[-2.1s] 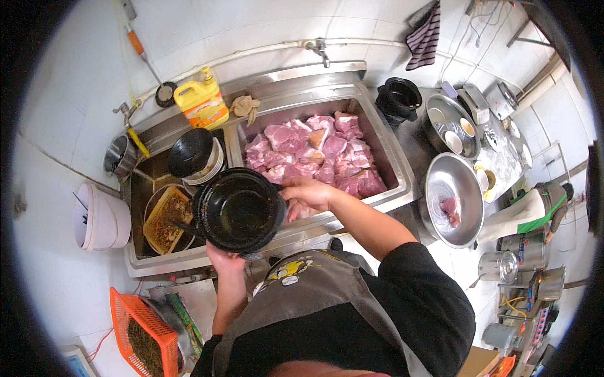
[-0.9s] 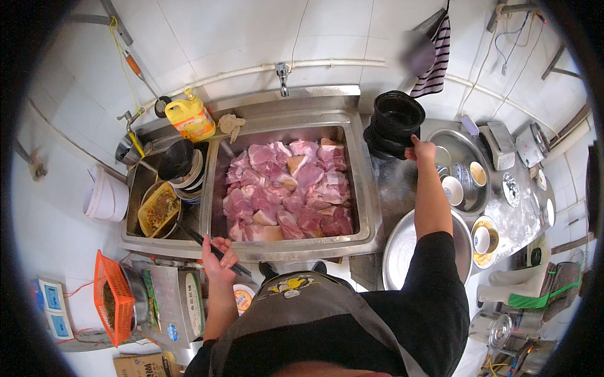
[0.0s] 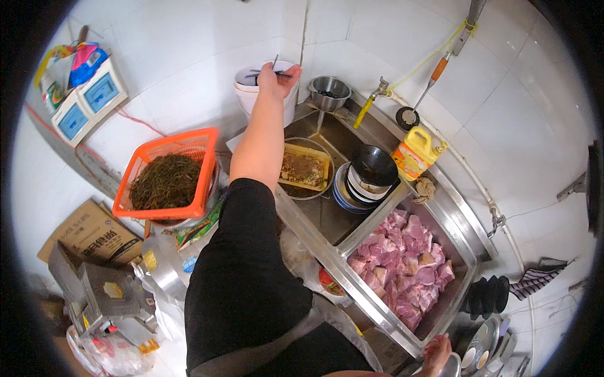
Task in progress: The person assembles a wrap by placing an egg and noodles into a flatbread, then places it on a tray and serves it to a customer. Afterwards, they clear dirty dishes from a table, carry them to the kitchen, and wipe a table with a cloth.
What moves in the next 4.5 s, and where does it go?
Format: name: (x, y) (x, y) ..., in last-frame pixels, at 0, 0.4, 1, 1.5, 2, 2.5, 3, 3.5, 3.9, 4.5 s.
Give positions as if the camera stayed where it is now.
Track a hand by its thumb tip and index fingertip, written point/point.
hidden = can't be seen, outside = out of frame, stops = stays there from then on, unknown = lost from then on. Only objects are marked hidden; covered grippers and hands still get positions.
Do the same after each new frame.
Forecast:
left hand: (270, 65)/(285, 67) (388, 126)/(409, 131) (283, 348)/(284, 342) outside outside outside outside unknown
right hand: (449, 335)/(438, 337) (395, 368)/(383, 370) (240, 369)/(230, 365) (193, 372)/(190, 366) outside outside outside unknown

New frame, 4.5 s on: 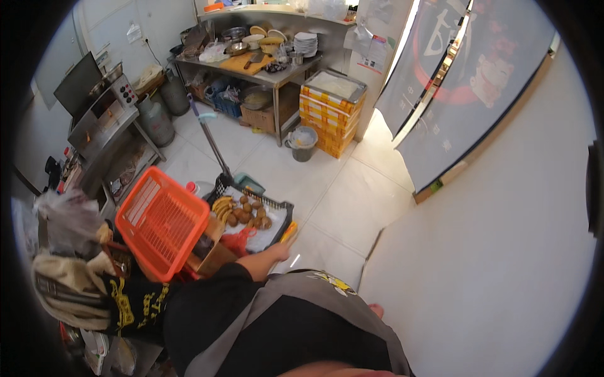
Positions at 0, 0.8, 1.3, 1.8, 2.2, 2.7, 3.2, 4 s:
dark printed door curtain: (458, 85) (458, 85) (428, 66) (430, 55) (439, 63) (455, 109) (467, 180) (467, 180)
left hand: (286, 254)/(284, 256) (360, 119)/(356, 124) (345, 92)/(345, 95) (332, 95)/(333, 97) (328, 99)/(324, 100) (347, 101)/(341, 101) (376, 120)/(374, 123) (419, 34)/(419, 34)
right hand: (370, 307)/(366, 308) (409, 130)/(406, 125) (423, 96)/(427, 92) (400, 88)/(399, 89) (411, 97)/(410, 99) (442, 141)/(443, 145) (449, 117)/(449, 120) (459, 33)/(459, 27)

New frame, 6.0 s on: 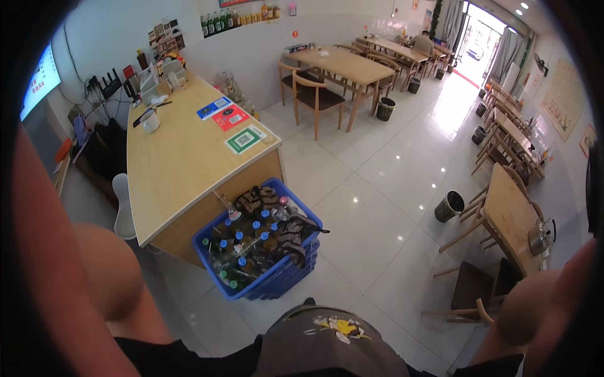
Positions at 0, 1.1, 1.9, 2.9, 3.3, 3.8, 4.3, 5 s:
striped wiping cloth: (297, 236) (289, 242) (279, 244) (454, 196) (447, 165) (473, 152) (485, 122) (486, 143)
right hand: (528, 285)/(546, 259) (298, 221)/(301, 217) (274, 215)/(275, 217) (464, 171)/(465, 169) (464, 145)/(465, 144) (474, 148)/(472, 150) (487, 115)/(489, 115) (490, 137)/(490, 138)

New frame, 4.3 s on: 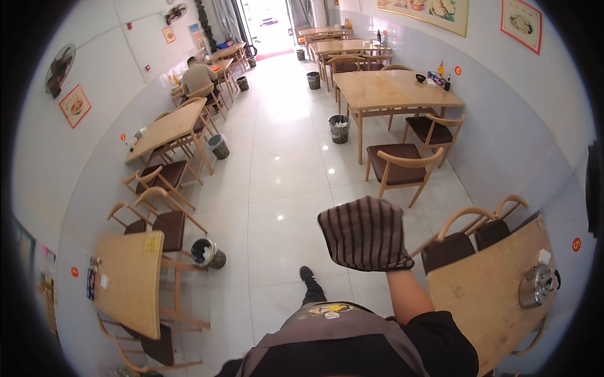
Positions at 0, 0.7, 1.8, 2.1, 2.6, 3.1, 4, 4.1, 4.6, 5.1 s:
striped wiping cloth: (364, 235) (372, 179) (390, 110) (407, 109) (393, 99) (403, 104) (391, 92) (411, 93) (361, 81) (378, 88)
left hand: (260, 335)/(260, 338) (280, 147)/(280, 149) (300, 84)/(300, 86) (286, 100)/(283, 104) (307, 90)/(305, 94) (308, 92)/(306, 96) (314, 93)/(312, 97) (310, 94)/(308, 98) stops
right hand: (362, 230)/(366, 225) (373, 169)/(374, 169) (386, 105)/(393, 104) (407, 103)/(414, 103) (388, 98)/(392, 94) (400, 104)/(405, 100) (381, 91)/(382, 88) (407, 90)/(412, 89) (355, 77)/(356, 74) (373, 85)/(376, 84)

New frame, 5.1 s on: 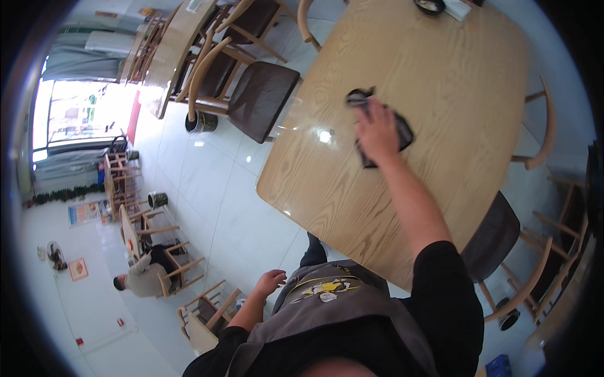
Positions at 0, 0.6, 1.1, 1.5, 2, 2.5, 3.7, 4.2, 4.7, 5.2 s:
striped wiping cloth: (381, 128) (386, 213) (306, 195) (441, 277) (369, 348) (379, 360) outside outside hidden hidden
left hand: (283, 275)/(285, 273) (244, 262)/(248, 262) (241, 267)/(244, 266) (270, 256)/(272, 253) (363, 264)/(361, 264) (452, 312)/(452, 305) (516, 335)/(516, 334) (529, 345)/(529, 344) (542, 331)/(542, 330) unknown
right hand: (362, 128)/(362, 114) (361, 209)/(375, 197) (299, 212)/(285, 200) (425, 300)/(431, 293) (380, 362)/(380, 361) (383, 372)/(380, 370) outside outside unknown

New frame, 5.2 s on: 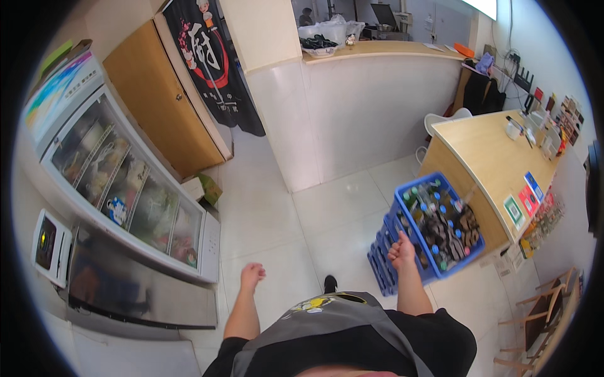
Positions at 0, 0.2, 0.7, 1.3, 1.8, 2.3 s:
left hand: (259, 269)/(261, 269) (273, 288)/(273, 291) (266, 225)/(264, 228) (341, 144)/(340, 147) (387, 138)/(384, 138) (492, 117)/(493, 117)
right hand: (401, 230)/(403, 244) (368, 184)/(372, 194) (394, 124)/(392, 130) (483, 153)/(484, 154) (480, 164)/(478, 167) (476, 171)/(473, 176)

